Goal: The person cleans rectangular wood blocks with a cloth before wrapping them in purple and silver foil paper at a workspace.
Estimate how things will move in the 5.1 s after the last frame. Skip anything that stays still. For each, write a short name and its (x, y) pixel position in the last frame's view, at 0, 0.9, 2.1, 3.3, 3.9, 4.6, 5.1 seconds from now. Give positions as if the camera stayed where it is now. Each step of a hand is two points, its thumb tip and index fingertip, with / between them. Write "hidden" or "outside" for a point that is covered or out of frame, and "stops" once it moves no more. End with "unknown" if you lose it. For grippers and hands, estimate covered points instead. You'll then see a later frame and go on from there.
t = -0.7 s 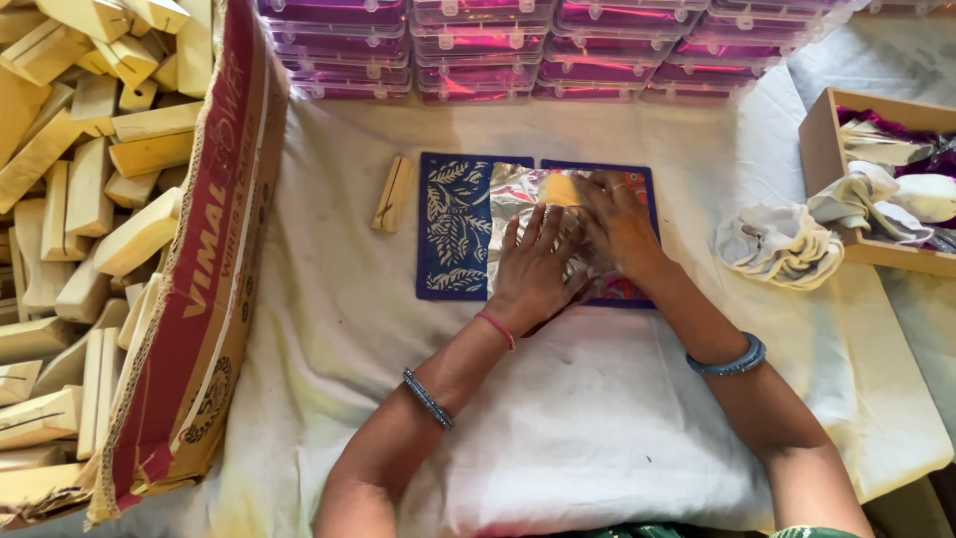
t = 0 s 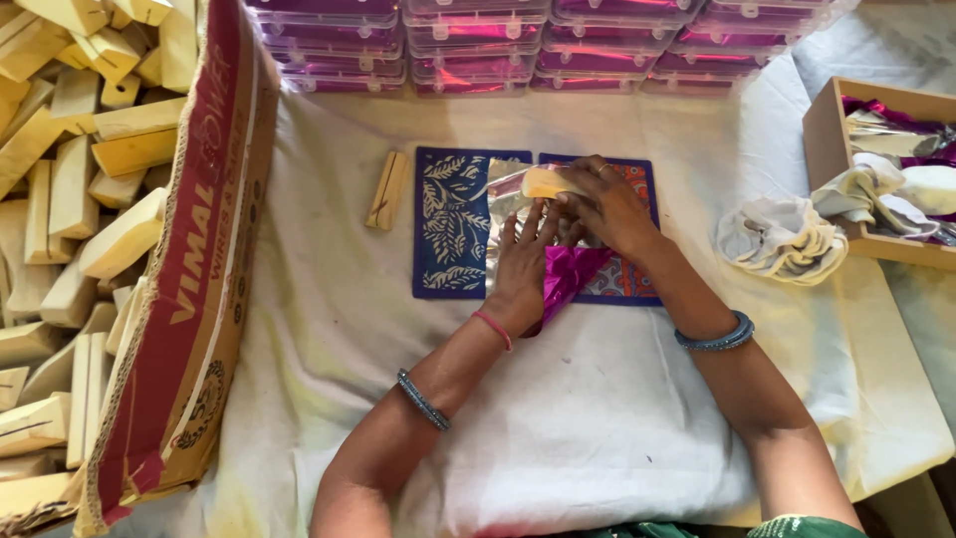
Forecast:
rectangular wood block: (553, 184) (559, 194) (565, 201) (571, 205) (568, 209) stops
left hand: (562, 269)/(583, 221) (574, 270)/(595, 250) (603, 302)/(588, 253) (544, 231)/(543, 180) (545, 227)/(544, 191) (549, 230)/(543, 184) (541, 232)/(539, 190)
right hand: (564, 199)/(558, 169) (563, 211)/(563, 180) (594, 179)/(598, 173) (593, 184)/(596, 177) (593, 181)/(596, 176) (594, 183)/(596, 177) (595, 205)/(596, 197)

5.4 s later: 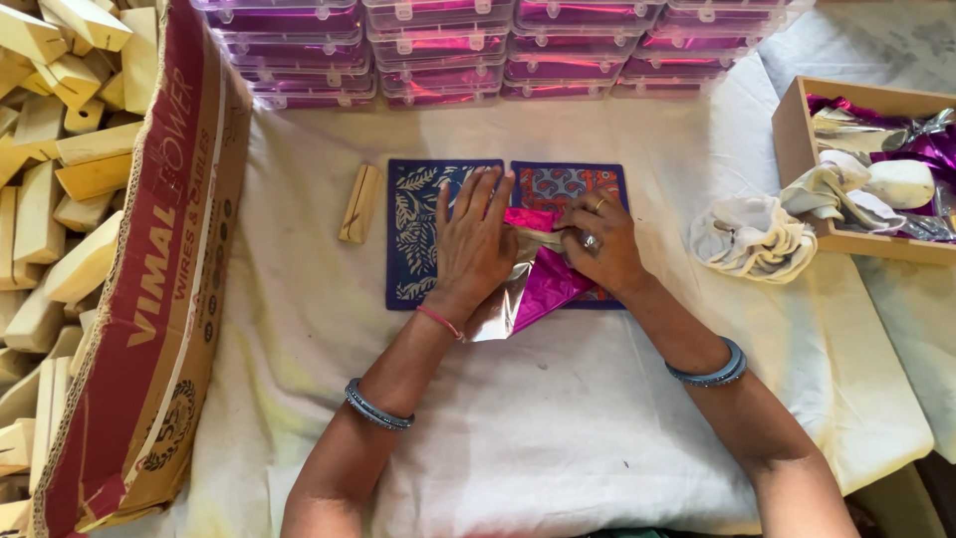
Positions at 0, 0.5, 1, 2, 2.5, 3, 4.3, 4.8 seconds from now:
purple and silver foil sheet: (533, 269) (533, 267) (534, 267) (534, 269) (535, 271) (536, 272) (552, 278) (554, 275)
left hand: (510, 233)/(505, 175) (504, 234)/(512, 223) (502, 242)/(514, 223) (506, 243)/(518, 227) (505, 243)/(519, 227) (506, 245)/(519, 226) (517, 240)/(510, 201) (519, 238)/(509, 208)
right hand: (570, 235)/(561, 226) (565, 243)/(558, 233) (559, 227)/(565, 202) (551, 235)/(560, 218) (547, 237)/(555, 213) (546, 239)/(555, 213) (551, 245)/(553, 204) (582, 208)/(591, 175)

